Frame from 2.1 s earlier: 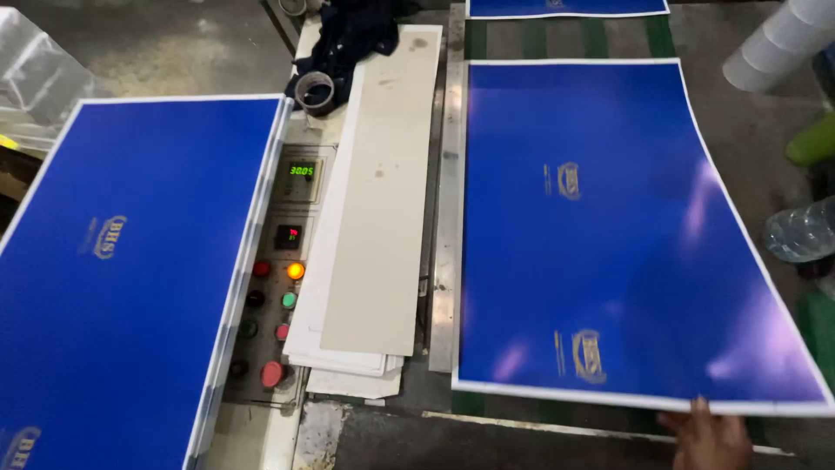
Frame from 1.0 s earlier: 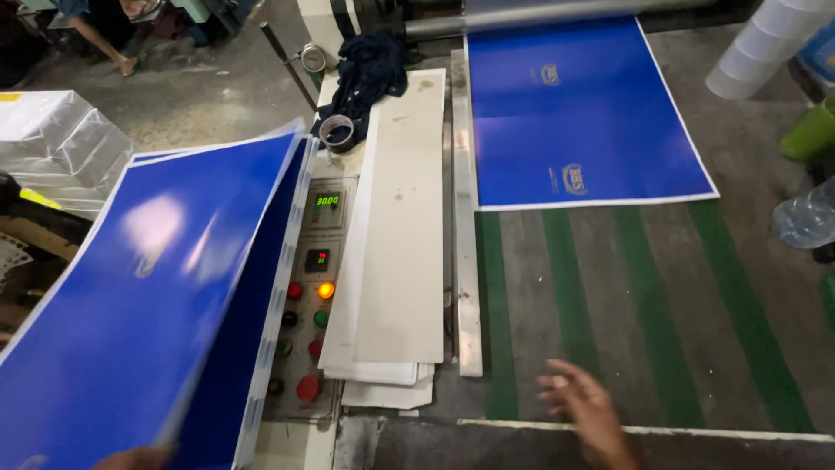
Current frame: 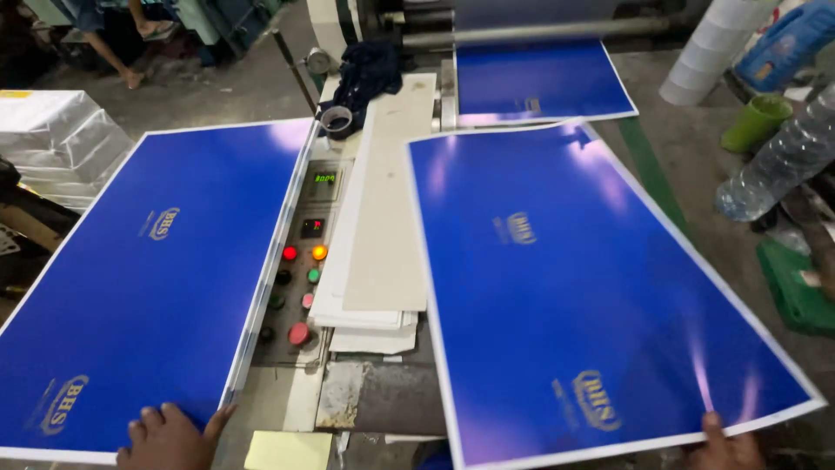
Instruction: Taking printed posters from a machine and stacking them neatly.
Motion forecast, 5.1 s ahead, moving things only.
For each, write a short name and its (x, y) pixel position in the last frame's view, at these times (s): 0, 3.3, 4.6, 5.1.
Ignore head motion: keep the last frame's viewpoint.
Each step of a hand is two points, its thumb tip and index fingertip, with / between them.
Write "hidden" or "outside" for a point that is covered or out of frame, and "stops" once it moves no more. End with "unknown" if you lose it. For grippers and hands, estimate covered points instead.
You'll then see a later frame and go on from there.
blue BHS poster: (574, 287) (544, 86) hidden hidden
blue BHS poster: (163, 274) (598, 273) (589, 178) (589, 178)
blue BHS poster: hidden (159, 259) (280, 381) (467, 303)
left hand: (217, 415)/(202, 396) (68, 455)/outside (502, 418)/(499, 393) (242, 384)/(218, 384)
right hand: (706, 413)/(720, 387) (699, 376)/(701, 361) unknown

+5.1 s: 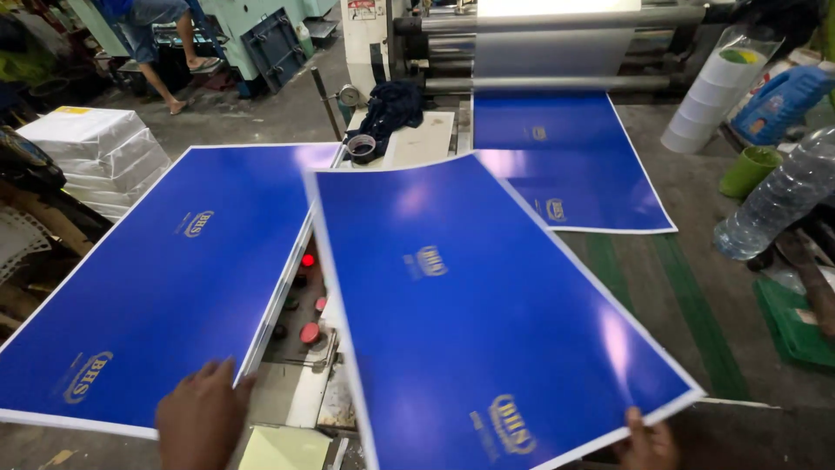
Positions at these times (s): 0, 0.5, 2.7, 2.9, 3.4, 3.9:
blue BHS poster: (470, 313) (602, 324) (570, 171) stops
blue BHS poster: hidden hidden (172, 281) (172, 281) (179, 263) (194, 280)
left hand: (257, 378)/(235, 377) (227, 421)/(194, 429) (292, 373)/(295, 368) (264, 383)/(225, 375) (175, 399)/(154, 408) (236, 352)/(230, 358)
right hand: (633, 411)/(633, 403) outside/(790, 462) unknown

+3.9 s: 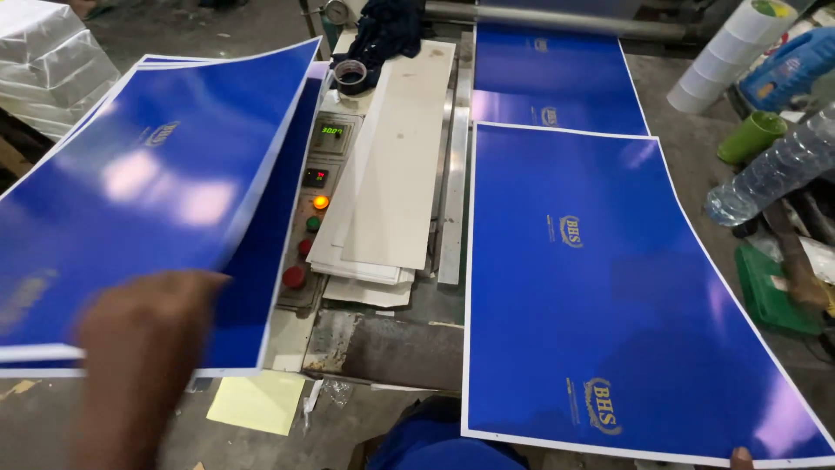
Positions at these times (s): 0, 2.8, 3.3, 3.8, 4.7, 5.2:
blue BHS poster: (150, 202) (563, 57) (563, 57) (563, 57) (563, 57) hidden
blue BHS poster: hidden hidden (608, 272) (589, 224) (573, 70) (573, 70)
blue BHS poster: hidden (165, 193) (170, 190) (144, 200) (378, 253) (468, 266)
left hand: (207, 286)/(201, 292) (192, 280)/(171, 302) (175, 265)/(161, 289) (125, 248)/(125, 258) (523, 394)/(512, 357) (313, 363)/(301, 299)

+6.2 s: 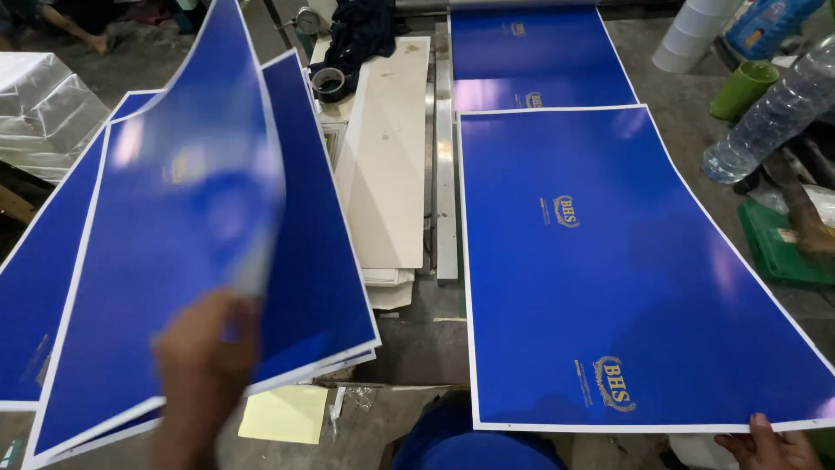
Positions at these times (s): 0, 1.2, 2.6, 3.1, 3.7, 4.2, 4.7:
blue BHS poster: (600, 261) (484, 47) stops
blue BHS poster: (176, 228) (356, 291) (597, 251) (598, 252) (566, 229) (505, 56) (505, 56)
blue BHS poster: hidden (137, 266) (156, 228) (186, 242) (212, 275) (256, 310) (433, 257)
left hand: (234, 300)/(228, 309) (515, 343)/(504, 339) (237, 270)/(234, 275) (273, 296)/(270, 302) (359, 320)/(351, 313) (442, 351)/(438, 341) (502, 384)/(507, 366)
right hand: (756, 412)/(759, 391) (513, 388)/(511, 352) (785, 387)/(789, 363) (738, 400)/(744, 381) (684, 355)/(684, 345) (619, 343)/(620, 324) (548, 356)/(548, 339)

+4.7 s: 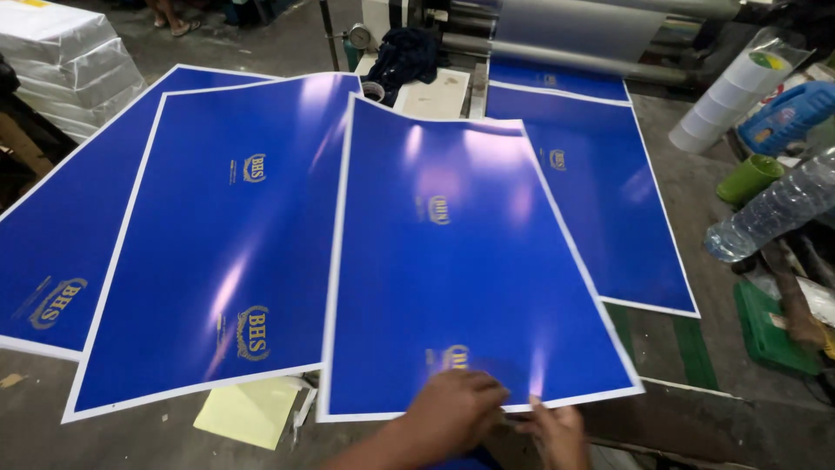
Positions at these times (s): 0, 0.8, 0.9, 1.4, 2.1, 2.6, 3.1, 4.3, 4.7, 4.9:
blue BHS poster: (457, 268) (589, 301) (593, 303) (605, 302) (598, 269) (567, 103) stops
blue BHS poster: (222, 242) (249, 220) (268, 231) (293, 225) (307, 236) (341, 247) (415, 273) (586, 301) (605, 313) (587, 303)
blue BHS poster: (78, 222) (78, 222) (78, 222) (78, 222) (78, 222) (78, 222) (78, 222) (181, 174) (251, 217) (246, 233)
left hand: (491, 412)/(499, 395) (323, 301)/(326, 292) (330, 294)/(331, 282) (370, 313)/(366, 308) (378, 315)/(379, 303) (436, 347)/(435, 328) (478, 403)/(473, 395) (149, 274)/(124, 289) (332, 323)/(323, 322) (360, 327)/(346, 331)
right hand: (534, 401)/(536, 385) (705, 460)/(713, 448) (710, 466)/(716, 455) outside/(712, 458) (663, 417)/(667, 404) (606, 402)/(607, 387) (540, 395)/(535, 391) outside/(738, 462) outside outside/(707, 457)

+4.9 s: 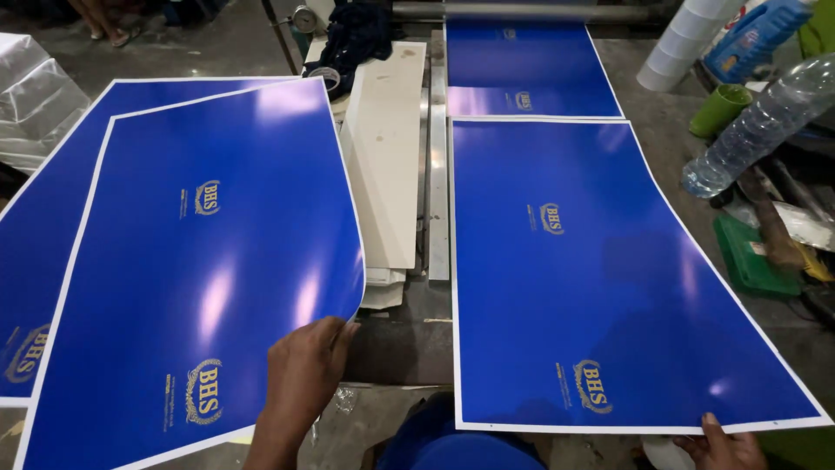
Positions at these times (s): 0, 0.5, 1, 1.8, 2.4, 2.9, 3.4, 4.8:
blue BHS poster: (581, 268) (565, 223) (533, 96) stops
blue BHS poster: (202, 268) (238, 296) (366, 304) (506, 258) (574, 254) (579, 257) (597, 256) (493, 116)
blue BHS poster: (52, 222) (52, 222) (52, 222) (52, 222) (126, 226) (150, 228) (196, 231) (431, 257)
left hand: (355, 328)/(342, 334) (377, 339)/(372, 326) (503, 349)/(498, 329) (221, 390)/(176, 392) (198, 433)/(171, 436) unknown
right hand: (704, 413)/(710, 393) (690, 347)/(680, 343) (516, 411)/(513, 380) (645, 380)/(644, 364) (715, 396)/(717, 377) (695, 408)/(695, 389) (687, 395)/(687, 385) (589, 343)/(589, 321)

